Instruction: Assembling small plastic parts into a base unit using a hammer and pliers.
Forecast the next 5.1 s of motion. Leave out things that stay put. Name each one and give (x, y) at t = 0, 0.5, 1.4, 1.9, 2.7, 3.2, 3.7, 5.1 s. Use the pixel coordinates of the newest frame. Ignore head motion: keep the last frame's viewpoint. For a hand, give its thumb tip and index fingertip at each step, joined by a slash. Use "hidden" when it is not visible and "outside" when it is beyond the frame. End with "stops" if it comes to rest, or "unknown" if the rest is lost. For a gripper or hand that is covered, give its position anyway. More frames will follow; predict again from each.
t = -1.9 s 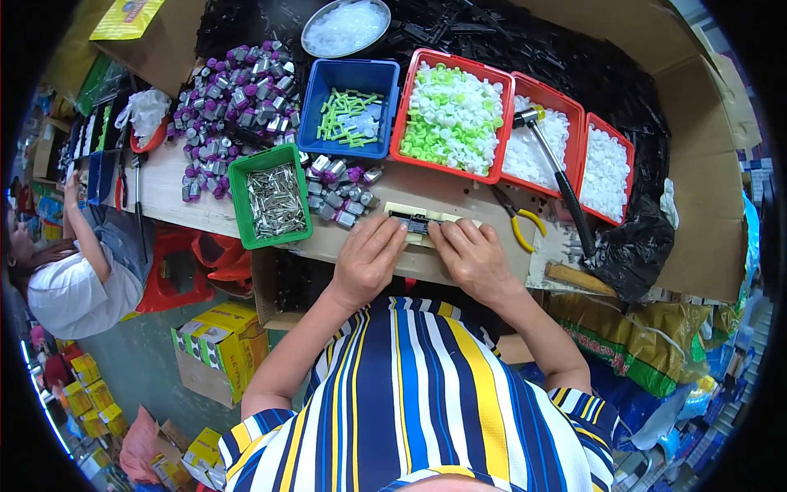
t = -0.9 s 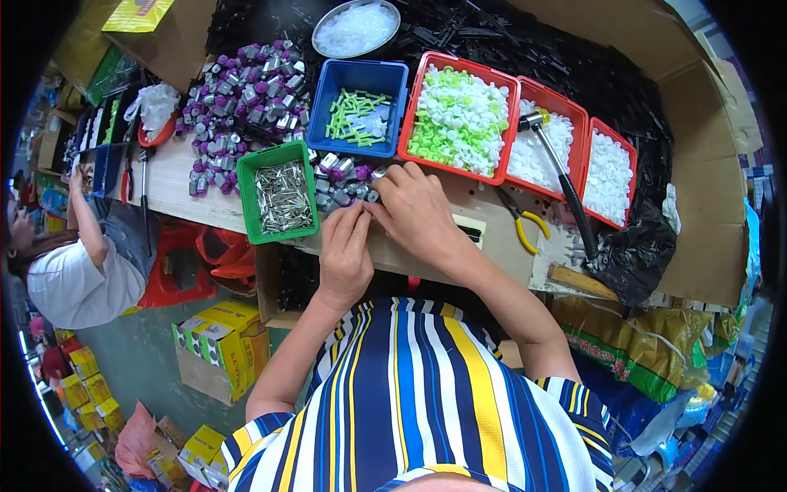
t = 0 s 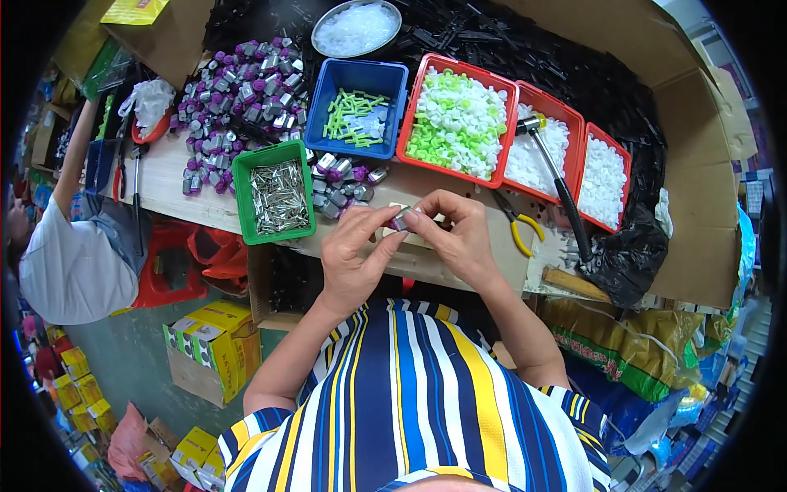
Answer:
small green plastic gear: hidden hidden hidden hidden hidden hidden (424, 144) (419, 219)
thin metal pin: hidden hidden hidden hidden hidden (311, 189) (373, 182) (417, 220)
left hand: (399, 236)/(393, 205) (382, 231)/(383, 209) (397, 249)/(401, 223) (293, 202)/(287, 187) (293, 198)/(289, 194) (304, 193)/(302, 184) (370, 195)/(367, 170) (416, 231)/(418, 208)
right hand: (404, 223)/(411, 217) (414, 235)/(421, 220) (436, 196)/(435, 183) (446, 140)/(448, 132) (445, 138)/(446, 134) (428, 140)/(431, 136) (428, 144)/(430, 141) (431, 224)/(434, 214)

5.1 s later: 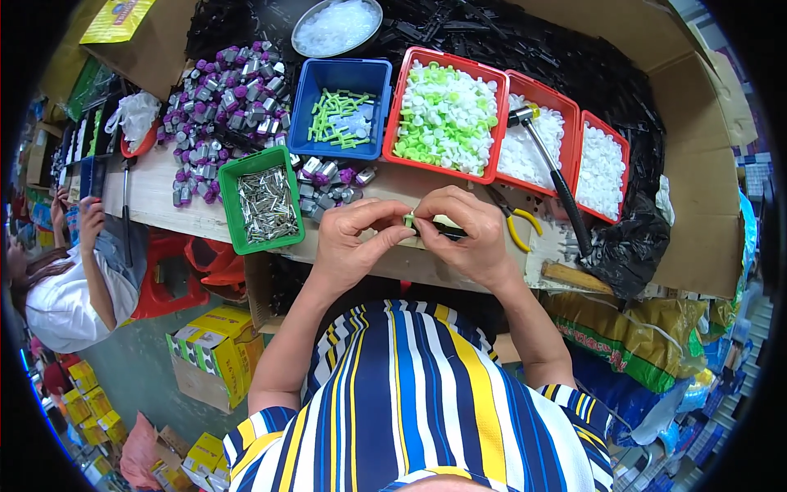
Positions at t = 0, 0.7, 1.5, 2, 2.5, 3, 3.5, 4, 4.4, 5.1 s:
left hand: (407, 233)/(408, 209) (402, 245)/(404, 209) (404, 247)/(404, 213) (408, 255)/(408, 233) (403, 254)/(407, 233) (271, 208)/(267, 193) (272, 207)/(269, 204) (255, 206)/(251, 206) (303, 198)/(299, 194) (359, 224)/(359, 222)
right hand: (423, 224)/(424, 214) (430, 234)/(431, 226) (425, 231)/(426, 223) (425, 231)/(424, 223) (501, 172)/(502, 164) (515, 151)/(514, 147) (522, 156)/(521, 150) (558, 258)/(561, 253) (534, 323)/(540, 314) (505, 157)/(506, 151)

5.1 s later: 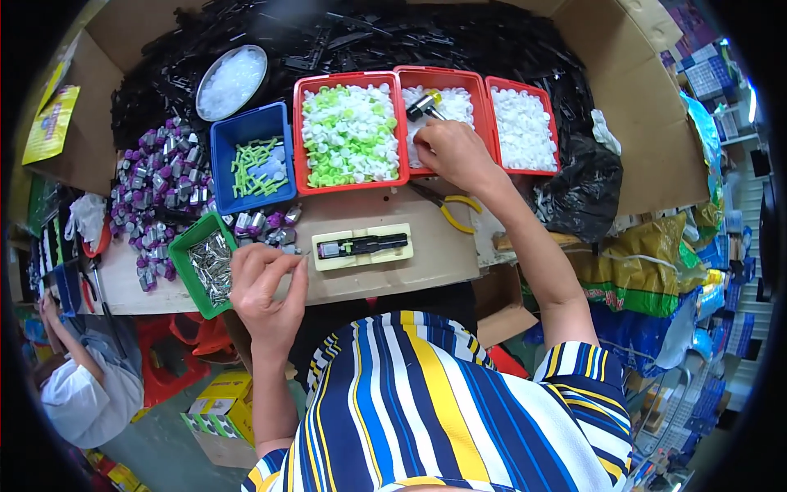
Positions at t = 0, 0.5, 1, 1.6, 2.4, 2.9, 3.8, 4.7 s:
small white plastic gear: hidden (394, 217) (377, 233) (374, 249) (365, 245) hidden hidden hidden
thin metal pin: (305, 255) (381, 238) (374, 242) (371, 249) hidden hidden hidden hidden
left hand: (297, 261)/(295, 260) (373, 248)/(371, 243) (365, 253)/(365, 247) (365, 252)/(362, 247) (357, 261)/(339, 234) (360, 275)/(359, 261) (352, 280)/(352, 257) (226, 266)/(217, 255)
right hand: (422, 151)/(422, 144) (402, 218)/(399, 212) (386, 237)/(389, 234) (378, 244)/(373, 237) (376, 249)/(373, 243) (370, 252)/(367, 244) (369, 257)/(363, 246) (513, 136)/(516, 132)

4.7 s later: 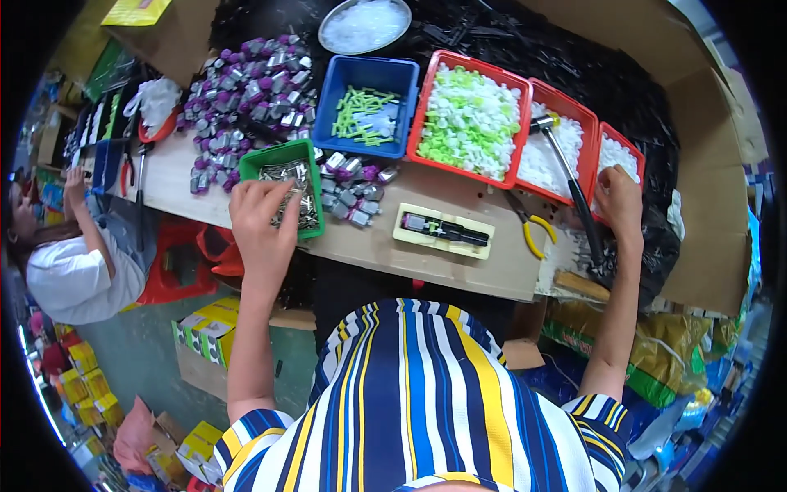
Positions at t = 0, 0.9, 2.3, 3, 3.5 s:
small white plastic gear: hidden (532, 201) (453, 230) (436, 227) (434, 242)
thin metal pin: hidden (309, 197) (447, 231) (431, 228) (428, 243)
left hand: (295, 199)/(290, 184) (304, 201)/(302, 193) (445, 235)/(449, 236) (429, 230)/(431, 217) (436, 257)/(438, 227)
right hand: (601, 183)/(604, 181) (536, 204)/(537, 196) (461, 237)/(461, 223) (450, 238)/(449, 226) (450, 250)/(448, 239)

